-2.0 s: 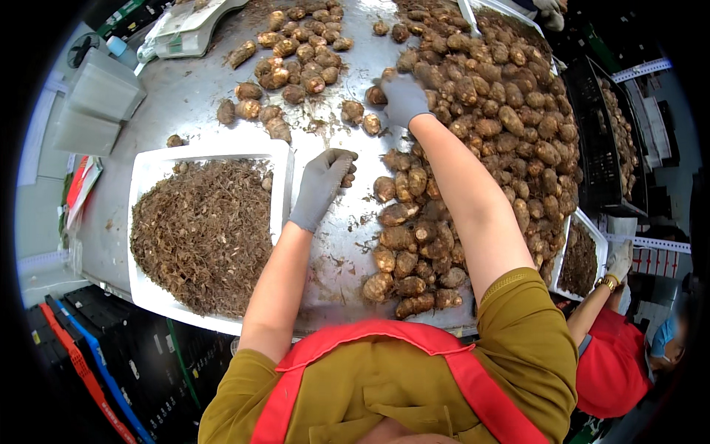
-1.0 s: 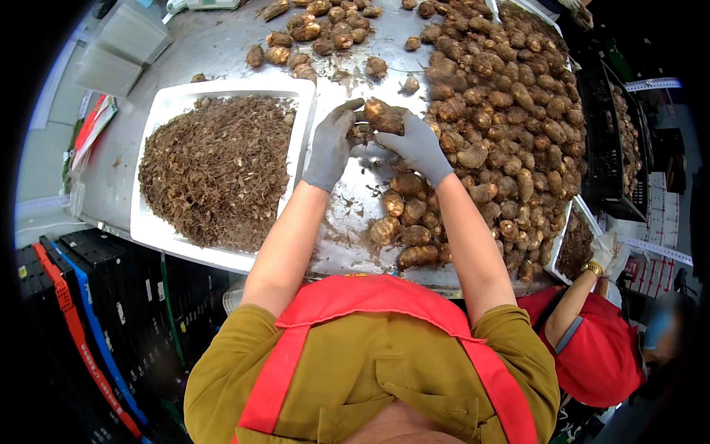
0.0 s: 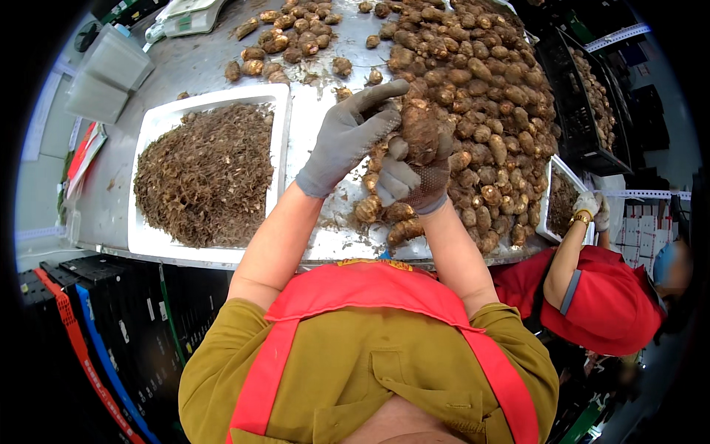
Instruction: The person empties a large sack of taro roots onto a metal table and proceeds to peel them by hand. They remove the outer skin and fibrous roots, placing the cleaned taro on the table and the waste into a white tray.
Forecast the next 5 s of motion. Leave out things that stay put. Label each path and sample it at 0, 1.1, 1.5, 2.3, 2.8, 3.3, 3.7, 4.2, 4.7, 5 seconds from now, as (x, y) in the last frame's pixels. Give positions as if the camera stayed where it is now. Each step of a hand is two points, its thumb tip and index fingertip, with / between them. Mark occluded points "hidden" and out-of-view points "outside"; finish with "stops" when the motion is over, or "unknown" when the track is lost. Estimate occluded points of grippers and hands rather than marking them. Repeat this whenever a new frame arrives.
large oblong taro root: (419, 130) (392, 134) (392, 130) (404, 107) (388, 113) (385, 129) (360, 159) (370, 137) (382, 117) (388, 120)
left hand: (392, 114)/(401, 96) (367, 131)/(369, 127) (376, 131)/(370, 106) (384, 169)/(393, 163) (363, 111)/(378, 96) (376, 119)/(380, 110) (367, 126)/(366, 128) (360, 114)/(365, 110) (373, 138)/(373, 136) (359, 143)/(361, 154)
right hand: (456, 136)/(397, 148) (381, 154)/(395, 112) (385, 153)/(402, 107) (399, 131)/(416, 96) (387, 141)/(411, 99) (386, 149)/(396, 108) (363, 175)/(367, 139) (380, 159)/(384, 124) (381, 145)/(390, 111) (387, 142)/(399, 112)

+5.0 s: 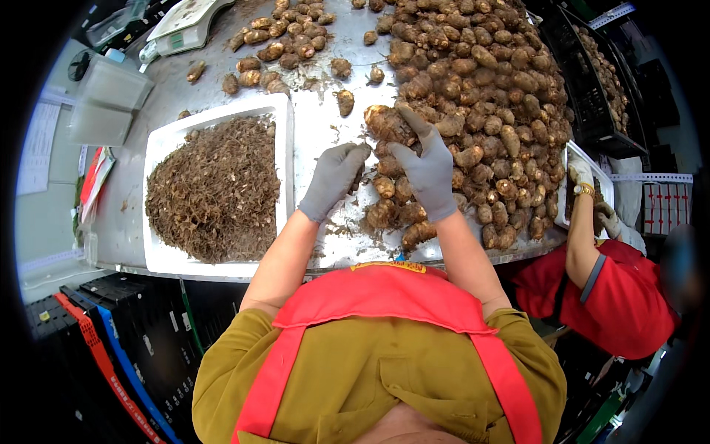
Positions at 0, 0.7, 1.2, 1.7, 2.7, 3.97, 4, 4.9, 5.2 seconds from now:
large oblong taro root: (389, 124) (384, 123) (374, 125) (372, 124) (399, 119) (496, 226) (495, 225) hidden hidden
left hand: (363, 149)/(367, 159) (358, 127)/(372, 103) (353, 119)/(367, 100) (347, 114)/(364, 102) (389, 132)/(388, 100) (359, 184)/(356, 165) (357, 182)/(355, 163) (354, 179)/(355, 163) (354, 184)/(349, 170)
right hand: (390, 147)/(401, 113) (427, 113)/(412, 119) (395, 120)/(381, 104) (418, 119)/(399, 110) (411, 128)/(404, 98) (521, 223)/(501, 203) (520, 223)/(501, 202) (629, 138)/(607, 119) (482, 130)/(475, 127)

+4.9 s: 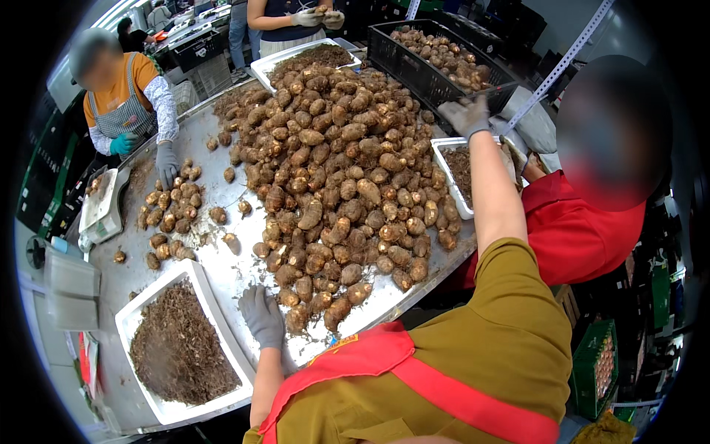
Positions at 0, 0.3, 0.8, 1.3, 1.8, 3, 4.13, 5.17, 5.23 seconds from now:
tapered taro root with pale end: (232, 243) (232, 243) (232, 243) (232, 243) (232, 243) (232, 243) (233, 277) (239, 289) (242, 290)
left hand: (268, 301)/(261, 290) (272, 305)/(262, 296) (284, 312)/(279, 313) (290, 352)/(277, 349) (297, 349)/(278, 346) (276, 338)/(276, 327) (229, 296)/(224, 278) (238, 306)/(226, 280) (242, 306)/(226, 279)
right hand: (476, 94)/(449, 96) (337, 204)/(332, 205) (303, 251)/(292, 233) (300, 253)/(289, 235) (300, 250)/(286, 234) (306, 262)/(300, 244) (225, 274)/(219, 267) (250, 288)/(242, 274) (244, 292)/(236, 276)

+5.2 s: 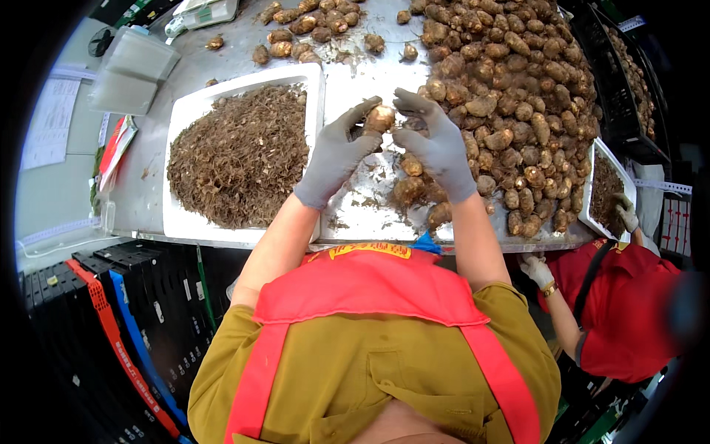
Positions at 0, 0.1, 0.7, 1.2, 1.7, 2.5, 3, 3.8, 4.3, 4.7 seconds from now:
tapered taro root with pale end: (379, 120) (381, 123) (363, 101) (383, 126) (384, 131) (383, 119) (385, 114) (356, 89) (280, 16) (280, 16)
round hairy taro root: (374, 43) (374, 43) (374, 43) (374, 43) (374, 43) (374, 43) (374, 43) (374, 43) (385, 55) (376, 102)
left hand: (376, 136)/(372, 102) (377, 138)/(372, 101) (355, 111)/(329, 70) (374, 136)/(365, 81) (373, 141)/(371, 94) (365, 112)/(380, 118) (377, 108)/(375, 97) (345, 95)/(355, 88) (359, 103)/(372, 101) (355, 97)/(369, 93)
right hand: (406, 125)/(401, 107) (396, 125)/(394, 104) (390, 148)/(400, 145) (394, 106)/(404, 116) (414, 107)/(414, 117) (418, 124)/(419, 123) (403, 94)/(397, 103) (358, 91)/(363, 93) (365, 40)/(375, 29) (365, 95)/(366, 87)

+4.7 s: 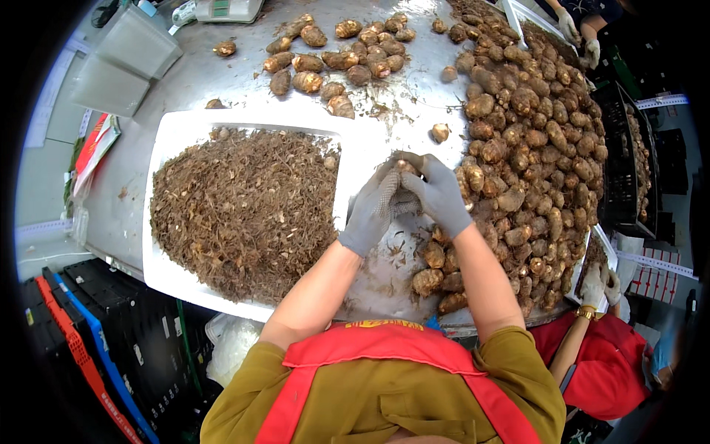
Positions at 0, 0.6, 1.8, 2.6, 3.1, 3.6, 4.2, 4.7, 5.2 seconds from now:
round hairy taro root: (405, 170) (417, 182) (401, 190) (388, 71) hidden hidden hidden hidden hidden
oval taro root with orange patches: hidden hidden (479, 103) (479, 103) (479, 103) (479, 103) (460, 117) (423, 191) (439, 206)
left hand: (393, 173)/(403, 163) (398, 176)/(415, 160) (409, 189)/(411, 177) (370, 165)/(394, 165) (375, 175)/(395, 186) (373, 175)/(393, 183) (394, 175)/(403, 175) (418, 191)/(419, 165) (431, 219)/(439, 187)
right hand: (405, 172)/(404, 159) (448, 167)/(443, 189) (425, 172)/(426, 182) (398, 72)/(386, 68) (441, 73)/(454, 71) (381, 51)/(392, 39) (459, 126)/(466, 112) (428, 198)/(429, 181) (474, 184)/(453, 181)

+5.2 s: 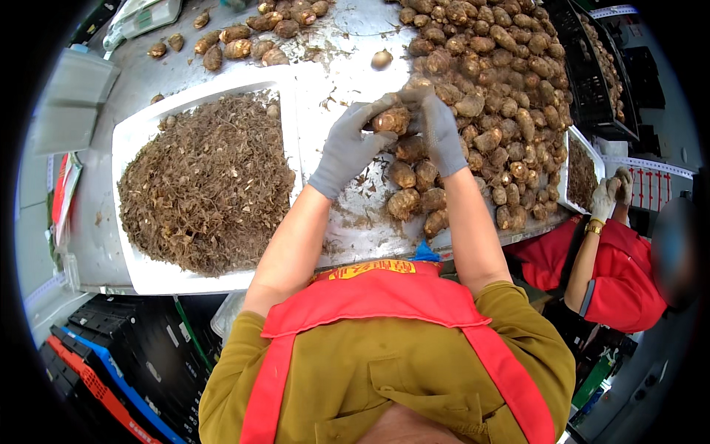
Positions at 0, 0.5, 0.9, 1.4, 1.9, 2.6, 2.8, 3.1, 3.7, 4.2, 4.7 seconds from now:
oval taro root with orange patches: (390, 121) (376, 133) (372, 130) (380, 118) (383, 109) (375, 119) (361, 119) (330, 43) (260, 31) stops
plump dark brown taro root: hidden hidden hidden hidden hidden hidden hidden hidden outside (427, 70) (411, 125)
left hand: (388, 138)/(388, 104) (356, 115)/(365, 114) (348, 108)/(358, 114) (396, 142)/(385, 147) (367, 115)/(368, 108) (350, 114)/(354, 120) (339, 111)/(353, 124) (354, 120)/(357, 122) (355, 120)/(361, 127) (391, 110)/(377, 119) (380, 101)/(395, 103)
right hand: (422, 92)/(402, 97) (392, 114)/(385, 121) (395, 108)/(388, 121) (391, 94)/(397, 109) (400, 91)/(397, 95) (381, 101)/(380, 101) (376, 93)/(371, 96) (345, 22)/(332, 37) (407, 8)/outside (451, 63)/(426, 41) (420, 143)/(427, 95)

